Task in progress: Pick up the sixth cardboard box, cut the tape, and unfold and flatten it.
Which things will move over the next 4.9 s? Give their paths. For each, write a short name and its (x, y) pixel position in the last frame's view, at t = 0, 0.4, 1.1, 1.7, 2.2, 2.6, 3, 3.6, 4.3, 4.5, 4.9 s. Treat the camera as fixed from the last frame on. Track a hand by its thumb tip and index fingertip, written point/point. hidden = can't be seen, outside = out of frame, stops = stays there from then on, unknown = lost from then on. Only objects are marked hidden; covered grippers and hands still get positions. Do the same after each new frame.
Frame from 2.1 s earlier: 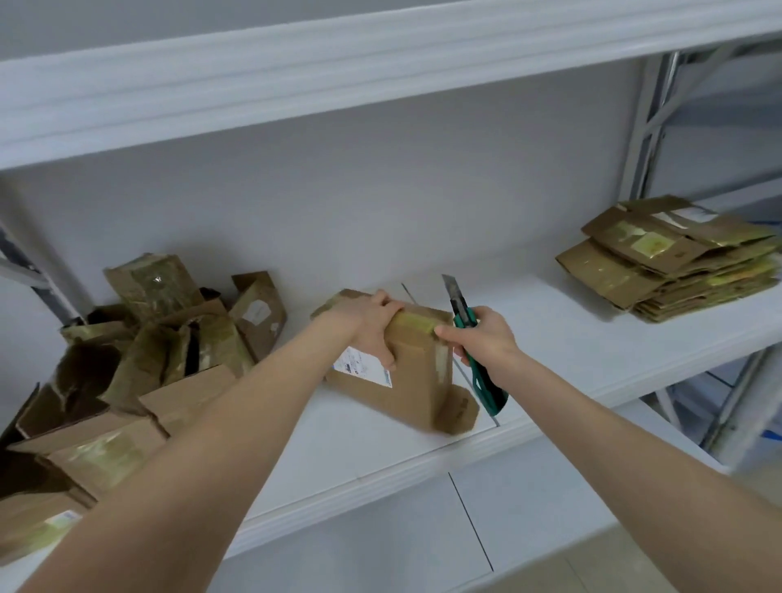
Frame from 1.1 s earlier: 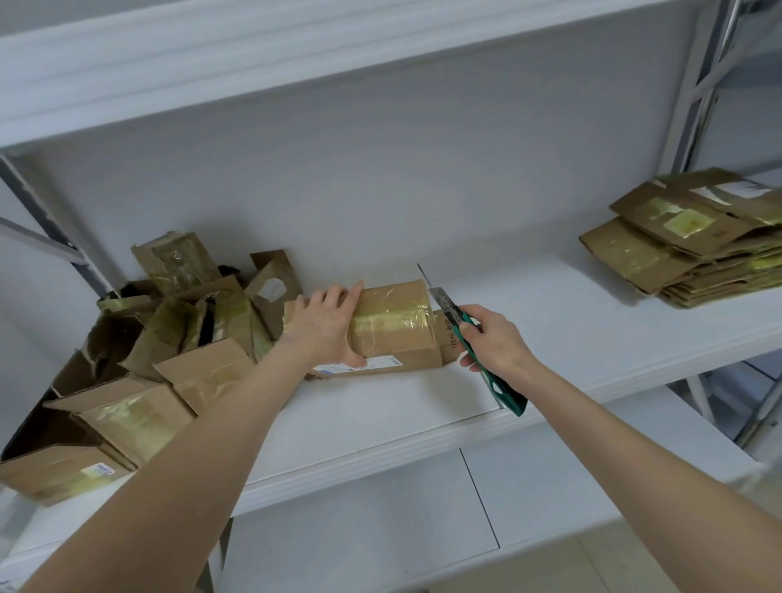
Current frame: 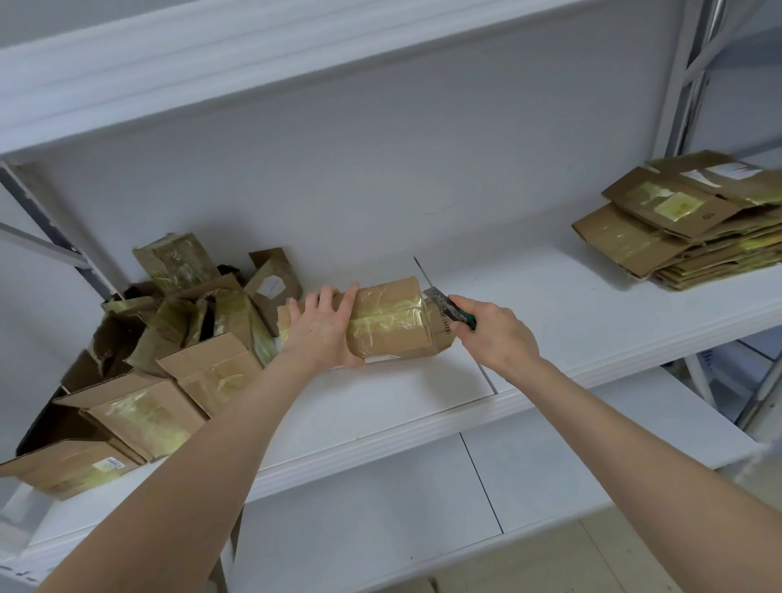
cardboard box with white and blue label: (364, 323) (364, 322) (364, 321) (363, 320) (361, 320) (362, 319) (366, 315) (375, 315) (365, 328) (361, 326) (352, 300)
green utility knife: (470, 324) (469, 327) (472, 348) (468, 320) (463, 321) (462, 343) (497, 308) (545, 335) stops
left hand: (369, 364)/(353, 282) (367, 361)/(353, 282) (367, 358)/(354, 278) (366, 357)/(352, 278) (365, 358)/(353, 280) (364, 352)/(353, 278) (364, 345)/(350, 269) (376, 331)/(358, 263) (347, 304)/(323, 330) (345, 319)/(328, 324) (317, 305)/(318, 291)
right hand: (457, 318)/(441, 297) (460, 318)/(436, 300) (460, 342)/(445, 324) (455, 313)/(437, 299) (453, 314)/(436, 301) (450, 339)/(438, 321) (495, 307)/(480, 289) (463, 272)/(467, 256) (380, 316)/(384, 290) (379, 313)/(379, 288) (353, 295)/(384, 268)

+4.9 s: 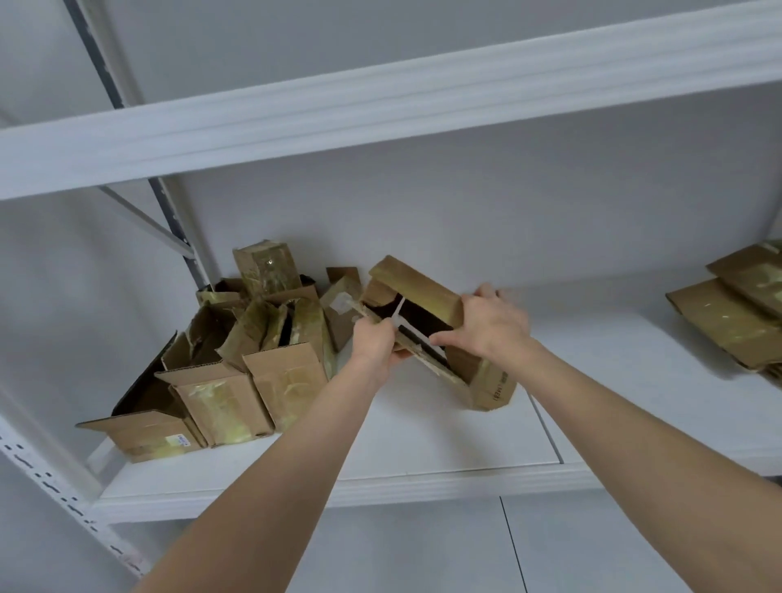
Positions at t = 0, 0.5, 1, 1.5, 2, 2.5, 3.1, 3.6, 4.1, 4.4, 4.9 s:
cardboard box with white and blue label: (428, 334) (441, 317) (446, 353) (436, 370) (443, 365) (443, 336) (455, 324) (453, 395) (450, 401) (449, 406) (453, 414)
left hand: (393, 332)/(397, 318) (402, 304)/(397, 305) (396, 312)/(404, 317) (410, 341)/(394, 336) (426, 337)/(455, 290) (394, 335)/(330, 290) (362, 313)/(364, 296) (351, 401)/(380, 401) (479, 404)/(468, 371) (484, 419)/(471, 385) (487, 424)/(476, 392)
right hand: (430, 329)/(463, 308) (498, 293)/(494, 301) (510, 341)/(514, 324) (489, 349)/(497, 337) (481, 338)/(504, 322) (533, 315)/(527, 324) (565, 326)/(544, 330) (532, 396)/(540, 389) (534, 406)/(543, 409) (594, 409)/(588, 388) (500, 369)/(495, 350)

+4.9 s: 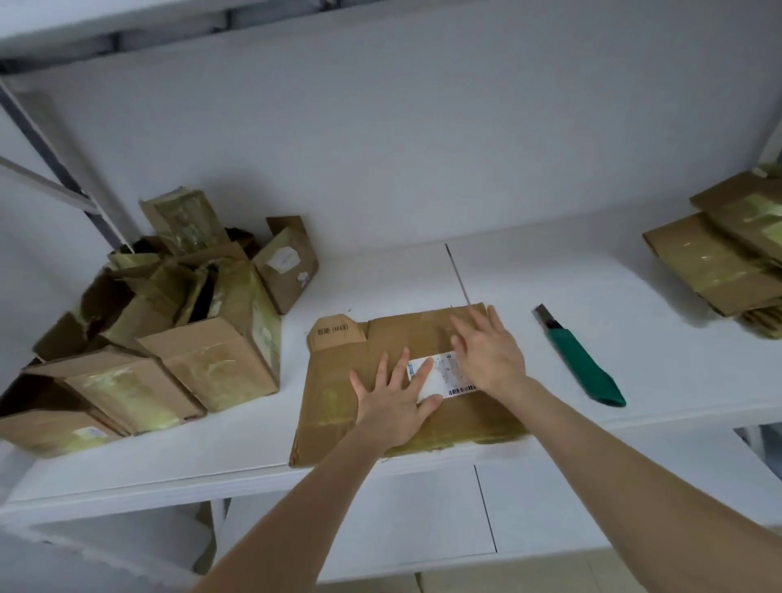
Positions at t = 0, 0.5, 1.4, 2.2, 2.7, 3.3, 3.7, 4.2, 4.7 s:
cardboard box with white and blue label: (403, 383) (421, 391) (424, 398) (422, 370) (424, 369) (428, 381) (429, 382) (418, 376) (408, 363)
left hand: (439, 393)/(429, 356) (387, 345)/(365, 317) (391, 341)/(376, 313) (395, 392)/(374, 353) (394, 387)/(365, 352) (394, 352)/(373, 324) (393, 353)/(373, 324) (393, 355)/(372, 327) (372, 364)/(328, 344)
right hand: (454, 332)/(451, 309) (409, 348)/(423, 321) (397, 336)/(414, 309) (403, 384)/(426, 346) (404, 383)/(426, 346) (403, 346)/(413, 316) (400, 349)/(413, 321) (403, 347)/(414, 320) (443, 366)/(472, 334)

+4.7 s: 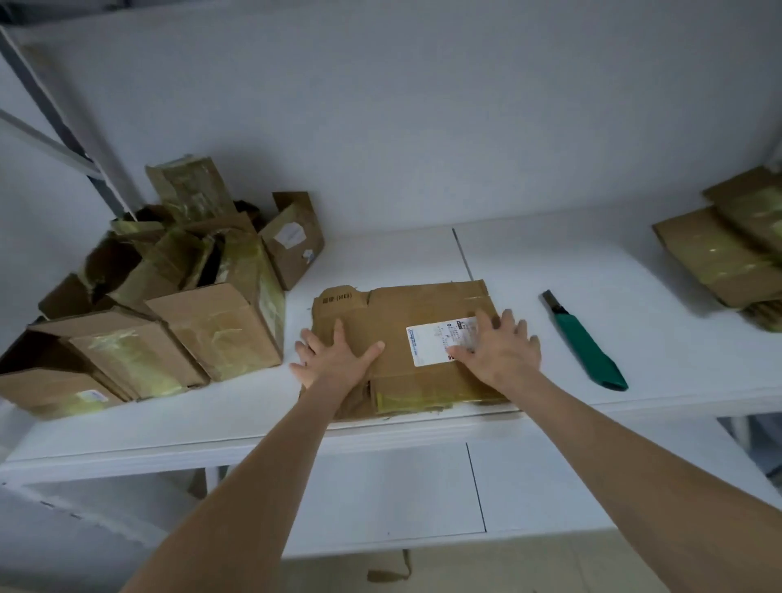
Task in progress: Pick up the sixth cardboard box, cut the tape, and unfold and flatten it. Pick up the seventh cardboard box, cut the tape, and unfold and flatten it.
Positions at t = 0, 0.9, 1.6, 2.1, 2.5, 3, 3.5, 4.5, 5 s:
cardboard box with white and blue label: (409, 348) (514, 265) (749, 184) (745, 238) (754, 227) (736, 200) stops
cardboard box covered in yellowish tape: (220, 308) (220, 308) (220, 308) (220, 308) (220, 308) (220, 308) (220, 308) (234, 308) (296, 243)
left hand: (380, 342)/(336, 320) (513, 264)/(468, 267) outside/(747, 176) outside/(731, 206) outside/(756, 188) (694, 301)/(651, 273) (500, 373)/(471, 334) (243, 306)/(225, 276) (226, 156)/(218, 153)
right hand: (451, 346)/(481, 316) (665, 257)/(704, 215) outside outside outside (740, 285)/(713, 248) (542, 360)/(527, 316) (275, 275)/(283, 268) (412, 224)/(413, 248)

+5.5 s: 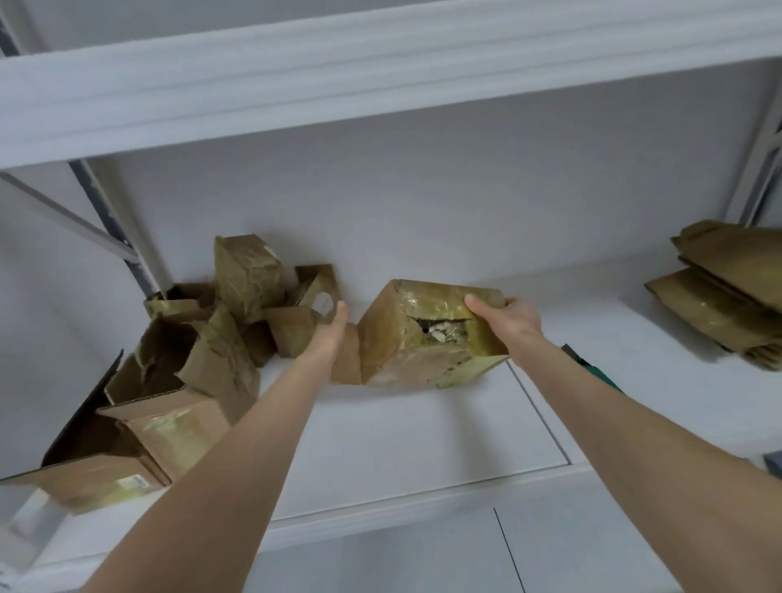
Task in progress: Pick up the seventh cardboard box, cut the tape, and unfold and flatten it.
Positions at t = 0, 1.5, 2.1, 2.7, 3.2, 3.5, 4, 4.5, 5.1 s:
green utility knife: (595, 373) (516, 303) (437, 318) (432, 321) (437, 321) (473, 309) (517, 317) (519, 309) (530, 329)
cardboard box covered in yellowish tape: (428, 334) (423, 338) (404, 352) stops
left hand: (349, 294)/(341, 329) (431, 355)/(402, 284) (391, 374)/(339, 310) (384, 372)/(350, 306) (381, 374)/(354, 305) (377, 373)/(352, 305) (377, 374)/(354, 305) (424, 360)/(415, 292) (426, 372)/(421, 299)
right hand: (463, 293)/(484, 313) (513, 288)/(503, 287) (439, 317)/(433, 310) (397, 322)/(372, 326) (420, 318)/(395, 330) (461, 307)/(432, 315) (504, 314)/(462, 312) (505, 304)/(467, 300) (513, 322)/(493, 322)

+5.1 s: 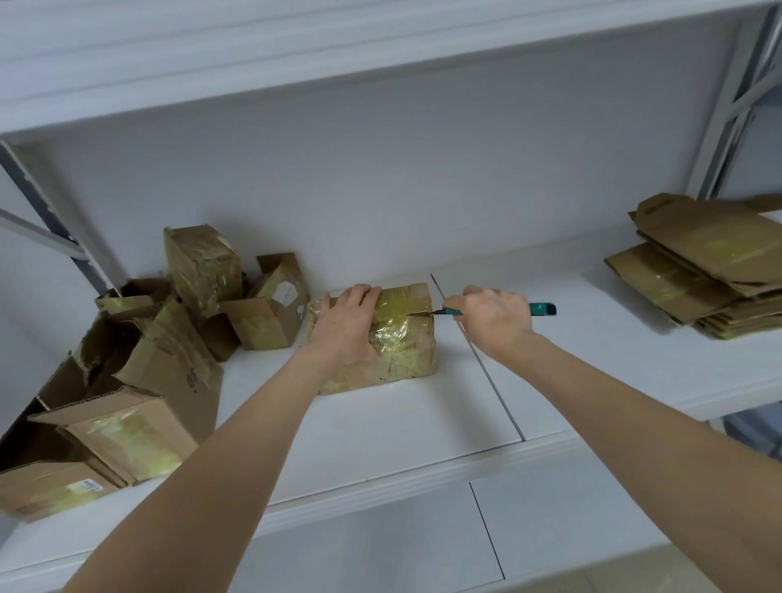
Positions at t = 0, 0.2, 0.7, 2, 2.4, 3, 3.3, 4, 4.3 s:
green utility knife: (484, 311) (492, 323) (484, 353) (475, 364) (485, 349) (472, 352) (469, 362) (434, 364) (459, 355)
cardboard box covered in yellowish tape: (373, 337) (370, 339) (371, 339) (372, 340) (371, 340) (369, 339) (369, 339) (381, 392) (384, 389)
left hand: (383, 359)/(377, 284) (382, 362)/(376, 286) (397, 369)/(378, 284) (396, 371)/(379, 288) (397, 371)/(378, 289) (397, 373)/(379, 290) (395, 366)/(377, 287) (345, 319)/(341, 300) (319, 359)/(370, 292)
right hand: (466, 304)/(448, 304) (471, 314)/(457, 315) (469, 331)/(452, 312) (464, 352)/(443, 333) (474, 331)/(454, 314) (456, 335)/(436, 317) (458, 351)/(440, 331) (414, 323)/(410, 337) (437, 322)/(437, 327)

